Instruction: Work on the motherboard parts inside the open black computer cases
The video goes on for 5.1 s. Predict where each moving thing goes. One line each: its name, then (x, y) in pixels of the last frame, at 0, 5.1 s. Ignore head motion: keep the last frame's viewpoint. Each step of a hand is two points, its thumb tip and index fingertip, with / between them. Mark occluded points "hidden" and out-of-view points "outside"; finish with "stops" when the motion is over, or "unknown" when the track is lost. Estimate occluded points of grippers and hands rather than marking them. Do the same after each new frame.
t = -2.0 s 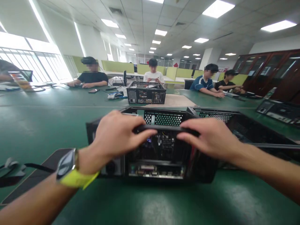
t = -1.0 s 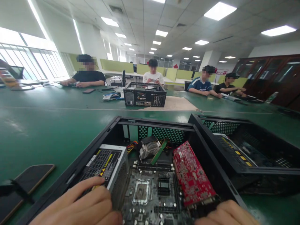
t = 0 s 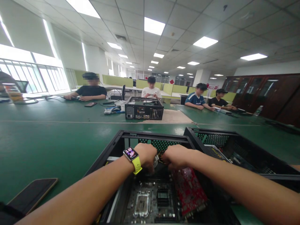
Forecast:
black computer case with red card and bare CPU socket: (157, 184) (169, 121)
left hand: (155, 173)/(152, 162) (174, 137)/(168, 125)

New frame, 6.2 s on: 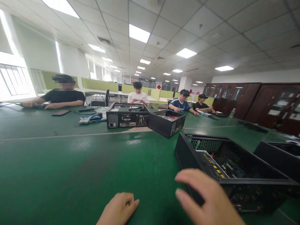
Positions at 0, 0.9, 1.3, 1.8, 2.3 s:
black computer case with blue CPU fan: (227, 172) (151, 200) (148, 201) stops
left hand: (140, 198)/(129, 209) (158, 136)/(154, 139) unknown

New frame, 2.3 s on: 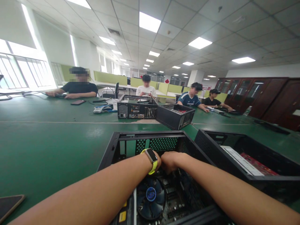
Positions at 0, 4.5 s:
black computer case with blue CPU fan: (157, 184) (194, 141)
right hand: (170, 177)/(165, 170) (209, 152)/(203, 137)

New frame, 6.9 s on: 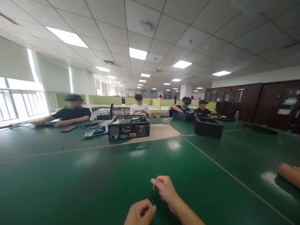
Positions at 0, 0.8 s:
left hand: (153, 206)/(148, 218) (137, 224)/outside
right hand: (152, 178)/(154, 188) (142, 218)/outside

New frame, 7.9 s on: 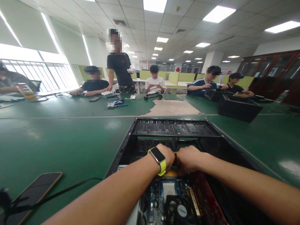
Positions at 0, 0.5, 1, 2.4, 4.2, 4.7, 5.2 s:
black computer case with blue motherboard and drive bays: (178, 172) (178, 172) (178, 172) (178, 172) (243, 128) (240, 113) (248, 108)
right hand: (182, 175)/(180, 164) (185, 174)/(182, 163) (183, 173)/(183, 166) (185, 169)/(182, 166) (226, 131)/(250, 126) (241, 116)/(248, 113) (174, 142)/(178, 149)

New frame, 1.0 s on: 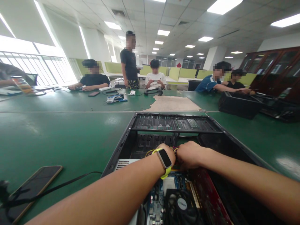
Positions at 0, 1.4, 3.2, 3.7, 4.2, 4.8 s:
black computer case with blue motherboard and drive bays: (177, 169) (177, 169) (246, 124) (242, 109) (253, 104) (253, 104)
left hand: (169, 167)/(172, 161) (165, 167)/(168, 159) (209, 191)/(213, 182) unknown
right hand: (183, 168)/(183, 161) (186, 164)/(182, 161) (228, 127)/(252, 122) (242, 113)/(250, 110) (174, 138)/(178, 145) (168, 162)/(176, 170)

